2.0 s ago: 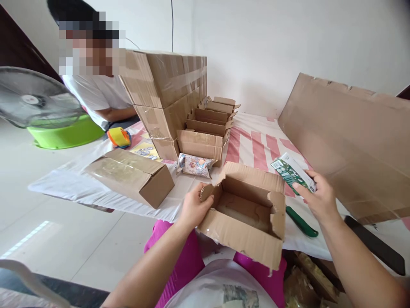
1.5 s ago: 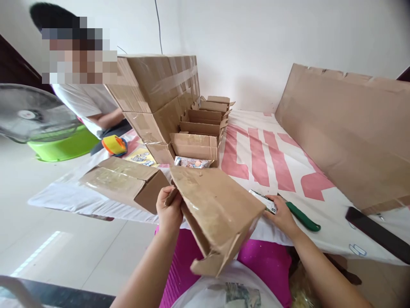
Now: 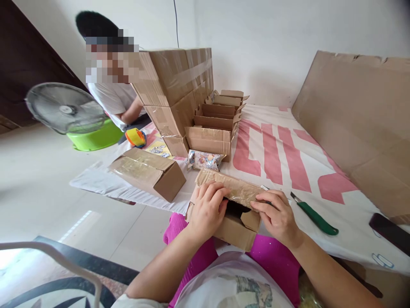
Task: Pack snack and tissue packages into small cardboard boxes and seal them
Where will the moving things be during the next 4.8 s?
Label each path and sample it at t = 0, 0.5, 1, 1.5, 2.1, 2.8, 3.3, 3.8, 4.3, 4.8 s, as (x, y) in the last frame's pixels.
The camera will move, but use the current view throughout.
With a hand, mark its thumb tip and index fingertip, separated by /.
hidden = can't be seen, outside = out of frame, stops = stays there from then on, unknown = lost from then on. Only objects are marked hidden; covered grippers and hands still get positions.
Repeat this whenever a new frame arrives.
small cardboard box with flaps: (226, 210) (226, 210) (227, 210) (227, 209) (229, 208) (230, 208) (230, 208) (228, 200) (228, 189) (226, 188)
left hand: (226, 197)/(230, 192) (230, 201)/(237, 197) (235, 203)/(235, 206) (233, 210)/(234, 213) (214, 188)/(215, 186) (215, 190)/(221, 190) (206, 183)/(210, 185) (201, 183)/(203, 180) (200, 187)/(204, 187) (204, 182)/(203, 191)
right hand: (262, 204)/(250, 205) (261, 204)/(249, 204) (261, 207)/(248, 206) (262, 203)/(251, 204) (262, 200)/(253, 201) (261, 201)/(252, 201) (261, 199)/(252, 200) (264, 192)/(253, 189) (267, 217)/(254, 182) (250, 196)/(246, 187)

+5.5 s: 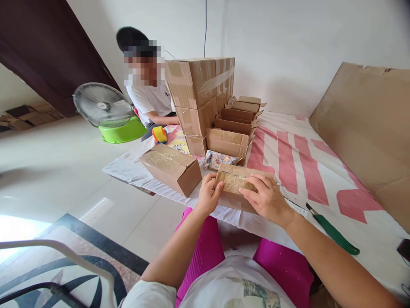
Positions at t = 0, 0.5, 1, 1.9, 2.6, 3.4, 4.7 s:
green utility knife: (333, 231) (330, 220) (327, 212) (262, 192) (262, 190) (256, 190) (236, 177)
right hand: (247, 193)/(240, 191) (300, 197)/(303, 194) (328, 216)/(327, 206) (274, 194)/(260, 187) (272, 192)/(258, 186) (266, 193)/(254, 185) (241, 182)/(241, 178)

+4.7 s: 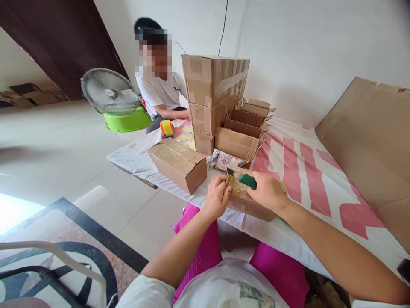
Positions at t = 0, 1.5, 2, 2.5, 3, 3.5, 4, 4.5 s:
small cardboard box with flaps: (252, 193) (260, 194) (261, 194) (260, 194) (260, 194) stops
green utility knife: (245, 180) (280, 156) (275, 255) (270, 255) (285, 237) (283, 211) (280, 211) (273, 206)
left hand: (231, 187)/(232, 189) (234, 187)/(235, 190) (234, 187)/(235, 190) (234, 187)/(235, 189) (234, 187)/(235, 189) (242, 190)/(236, 191) stops
right hand: (249, 185)/(250, 180) (275, 166)/(276, 163) (278, 239)/(271, 243) (287, 255)/(273, 250) (280, 243)/(280, 223) (289, 219)/(277, 203) (285, 218)/(275, 203) (279, 216)/(272, 200)

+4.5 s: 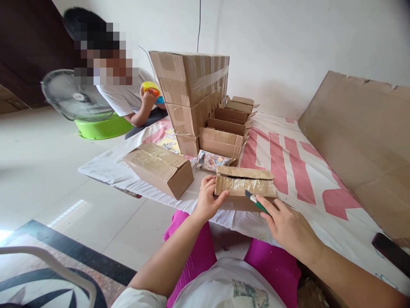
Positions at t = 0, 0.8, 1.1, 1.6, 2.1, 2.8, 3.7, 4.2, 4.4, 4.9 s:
small cardboard box with flaps: (245, 189) (247, 188) (249, 188) (248, 188) (248, 188) (248, 189) (251, 192) (250, 210) (250, 211) (248, 194)
green utility knife: (259, 203) (262, 210) (259, 200) (257, 192) (240, 190) (248, 192) (309, 185) (269, 219) (265, 218) (286, 194)
left hand: (227, 190)/(226, 190) (230, 191)/(228, 192) (232, 195)/(229, 196) (232, 195)/(231, 190) (232, 195)/(229, 196) (232, 197)/(230, 195) (229, 202)/(230, 201) (232, 236)/(231, 215) (221, 248)/(230, 216) (215, 210)/(229, 205)
right hand: (264, 211)/(257, 196) (266, 215)/(259, 199) (264, 210)/(258, 195) (257, 198)/(254, 181) (254, 193)/(247, 188) (257, 196)/(253, 187) (292, 188)/(295, 190) (273, 219)/(262, 206) (272, 221)/(262, 204) (281, 195)/(284, 182)

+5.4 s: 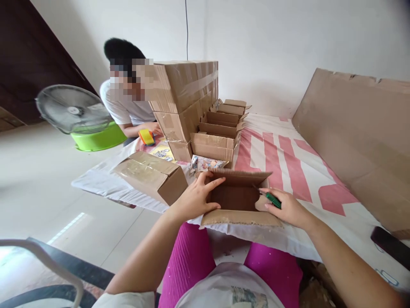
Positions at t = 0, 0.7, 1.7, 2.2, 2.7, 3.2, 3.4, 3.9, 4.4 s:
small cardboard box with flaps: (238, 198) (238, 192) (216, 169) (216, 162) (219, 153) stops
green and white tissue pack: (283, 208) (283, 208) (283, 208) (283, 208) (283, 208) (283, 208) (283, 208) (282, 203) (282, 158)
green utility knife: (272, 199) (292, 210) (313, 216) (319, 218) (321, 217) (325, 220) (333, 211) (356, 228) (356, 228)
left hand: (220, 202)/(224, 178) (209, 205)/(202, 202) (221, 192)/(224, 177) (222, 183)/(225, 168) (225, 170)/(226, 156) (227, 165)/(228, 150) (231, 171)/(229, 153) (261, 202)/(263, 190) (269, 161)/(261, 147)
right hand: (266, 203)/(260, 190) (275, 202)/(266, 196) unknown

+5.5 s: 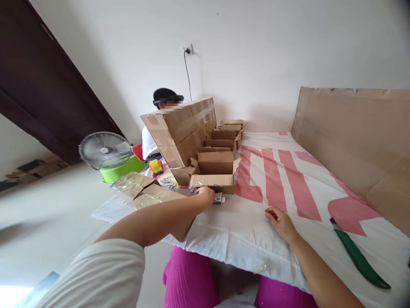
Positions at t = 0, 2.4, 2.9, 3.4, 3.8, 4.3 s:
green utility knife: (359, 256) (359, 256) (359, 256) (359, 256) (359, 256) (330, 215)
taped small cardboard box: (168, 205) (168, 205) (190, 228) (254, 231) stops
left hand: (220, 198)/(218, 192) (142, 200)/(136, 201) (171, 217)/(168, 209) (230, 242)/(229, 224) (234, 240)/(237, 225) (235, 240)/(237, 225)

